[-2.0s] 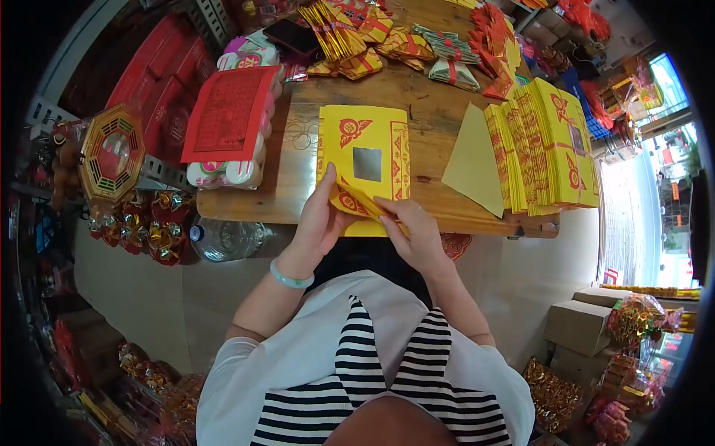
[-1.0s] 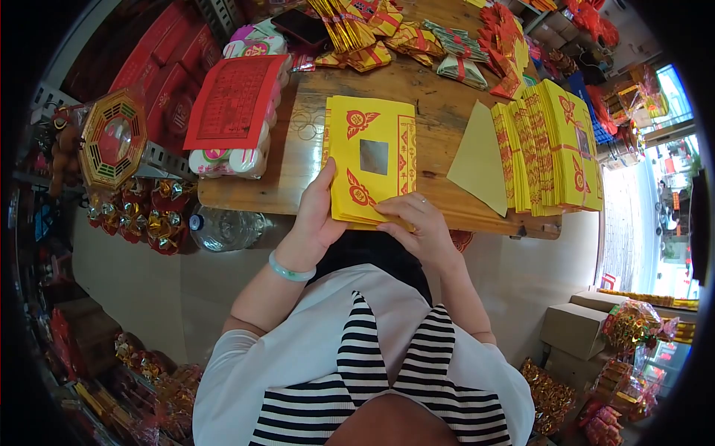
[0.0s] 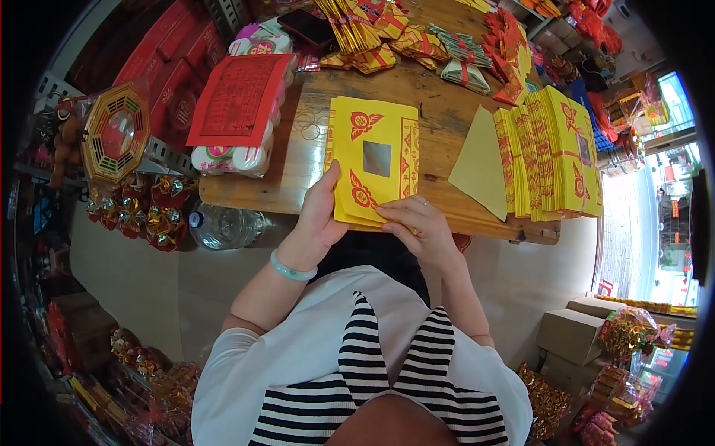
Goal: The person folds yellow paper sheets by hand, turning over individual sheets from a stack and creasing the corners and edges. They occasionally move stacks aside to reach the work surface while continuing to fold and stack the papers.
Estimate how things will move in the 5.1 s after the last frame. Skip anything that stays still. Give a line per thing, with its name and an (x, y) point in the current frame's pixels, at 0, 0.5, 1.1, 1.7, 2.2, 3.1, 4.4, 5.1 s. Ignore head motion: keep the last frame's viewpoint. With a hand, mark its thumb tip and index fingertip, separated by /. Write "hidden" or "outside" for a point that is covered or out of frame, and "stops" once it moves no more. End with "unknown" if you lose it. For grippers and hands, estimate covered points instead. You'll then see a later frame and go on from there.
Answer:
thin bunch of yellow joss paper sheets: (375, 162) (375, 160) (379, 155) (348, 148) (306, 137) (362, 153) (373, 134) (413, 40)
right hand: (387, 227)/(382, 212) (393, 219)/(389, 207) (392, 219)/(386, 196) (406, 216)/(398, 192) (382, 206)/(380, 188) (416, 188)/(423, 175) (410, 184)/(415, 170) (434, 99)/(448, 89)

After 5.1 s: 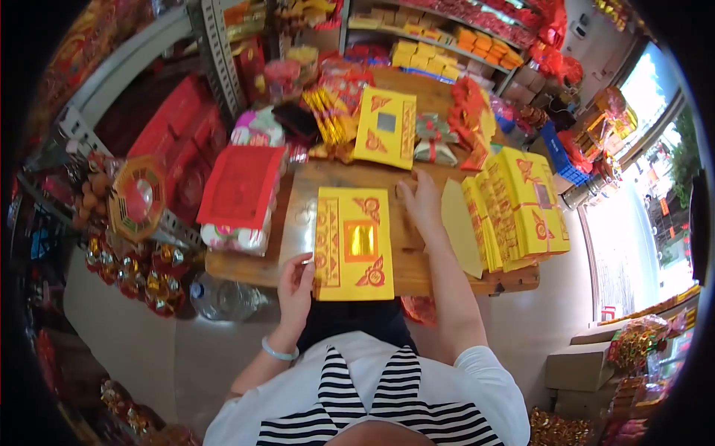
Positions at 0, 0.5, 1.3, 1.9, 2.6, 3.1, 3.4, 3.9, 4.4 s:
thick stack of yellow joss paper: (354, 242) (354, 242) (352, 247) (393, 239) (351, 250) stops
left hand: (313, 266)/(313, 254) (313, 271)/(313, 259) (330, 269)/(322, 258) (396, 305)/(390, 268) (341, 264)/(340, 263) (317, 254)/(308, 248) (315, 265)/(307, 254) (328, 273)/(315, 255) (328, 275)/(314, 257)
right hand: (401, 187)/(412, 176) (376, 306)/(372, 282) (365, 306)/(369, 280) (399, 277)/(406, 253) (391, 276)/(393, 255) (372, 306)/(370, 278) (379, 286)/(388, 265) (375, 281)/(389, 269) (381, 285)/(391, 278)

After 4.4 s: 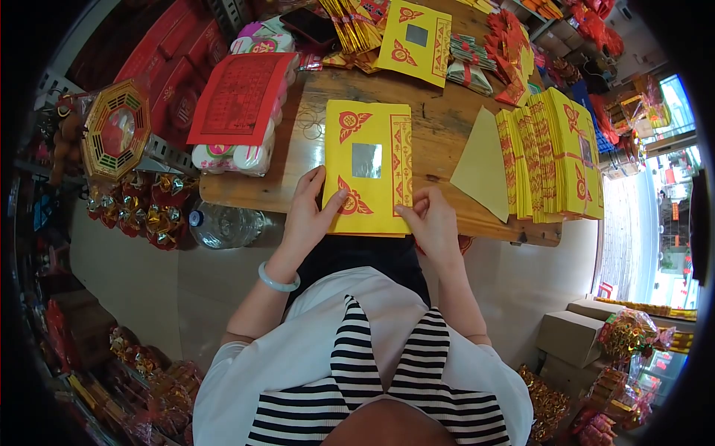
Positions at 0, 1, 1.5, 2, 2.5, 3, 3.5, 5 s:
left hand: (341, 194)/(326, 171) (311, 182)/(303, 165) (317, 193)/(328, 184) (317, 180)/(356, 172) (335, 185)/(373, 181) (341, 185)/(371, 175) (340, 184)/(370, 176) (339, 186)/(364, 180)
right hand: (402, 212)/(415, 204) (419, 200)/(420, 190) (426, 197)/(419, 190) (405, 214)/(410, 199) (373, 235)/(374, 210) (381, 236)/(380, 213) (384, 230)/(383, 212) (381, 237)/(377, 221)

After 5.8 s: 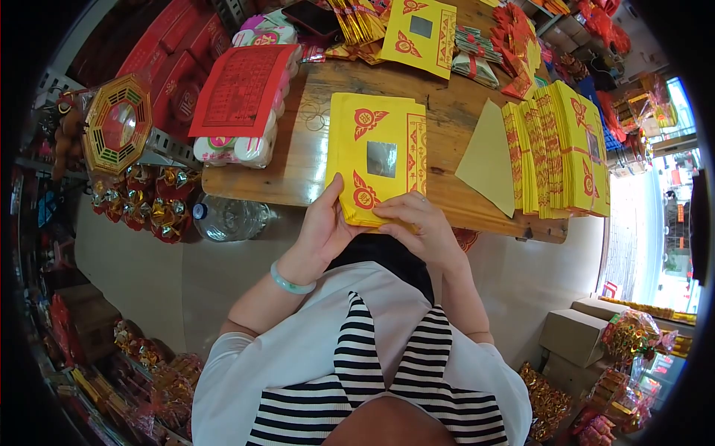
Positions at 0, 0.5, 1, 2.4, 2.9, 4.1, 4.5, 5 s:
left hand: (338, 178)/(365, 171) (338, 178)/(365, 171) (338, 179)/(364, 173) (359, 191)/(364, 179) (360, 188)/(367, 179) (353, 175)/(368, 176) (347, 172)/(365, 175) (347, 173)/(365, 176)
right hand: (385, 230)/(379, 214) (387, 228)/(378, 214) (388, 227)/(378, 215) (380, 225)/(382, 200) (399, 217)/(397, 185) (390, 225)/(388, 215) (385, 228)/(383, 216) (388, 223)/(386, 210)

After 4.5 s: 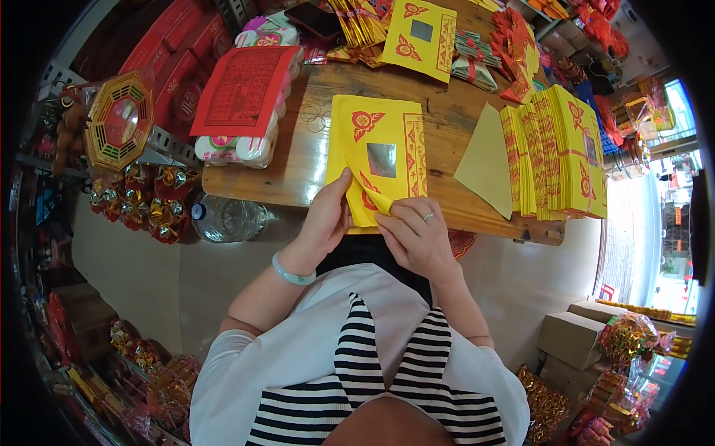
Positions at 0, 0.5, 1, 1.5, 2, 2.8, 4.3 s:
left hand: (348, 173)/(365, 176) (347, 174)/(365, 177) (345, 174)/(364, 177) (342, 170)/(367, 178) (346, 174)/(359, 173) (362, 180)/(365, 171) (331, 192)/(339, 176)
right hand: (385, 228)/(383, 217) (388, 224)/(387, 211) (383, 224)/(381, 212) (387, 218)/(388, 210) (391, 221)/(397, 207) (409, 215)/(405, 183) (425, 178)/(430, 169)

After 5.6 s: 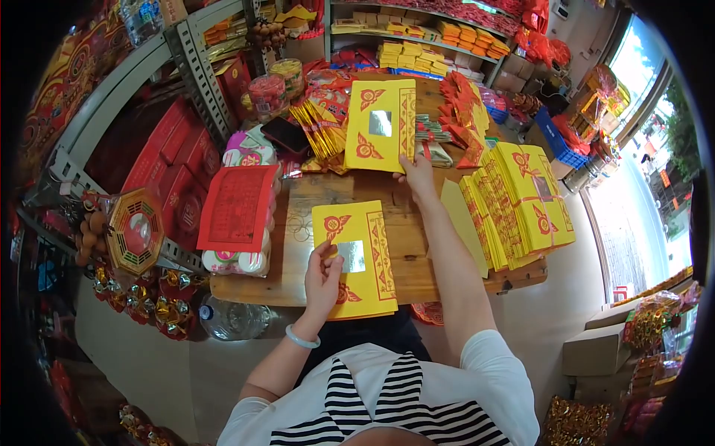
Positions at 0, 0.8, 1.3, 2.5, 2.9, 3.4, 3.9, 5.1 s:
left hand: (339, 261)/(332, 244) (319, 264)/(318, 252) (312, 273)/(314, 263) (311, 281)/(311, 269) (317, 274)/(335, 268) (316, 271)/(335, 266) (316, 271)/(333, 266) (333, 281)/(327, 263)
right hand: (401, 155)/(399, 157) (407, 204)/(409, 197) (371, 313)/(368, 286) (386, 288)/(376, 279) (381, 299)/(372, 287) (381, 305)/(372, 291) (382, 304)/(373, 293) (360, 309)/(357, 286)

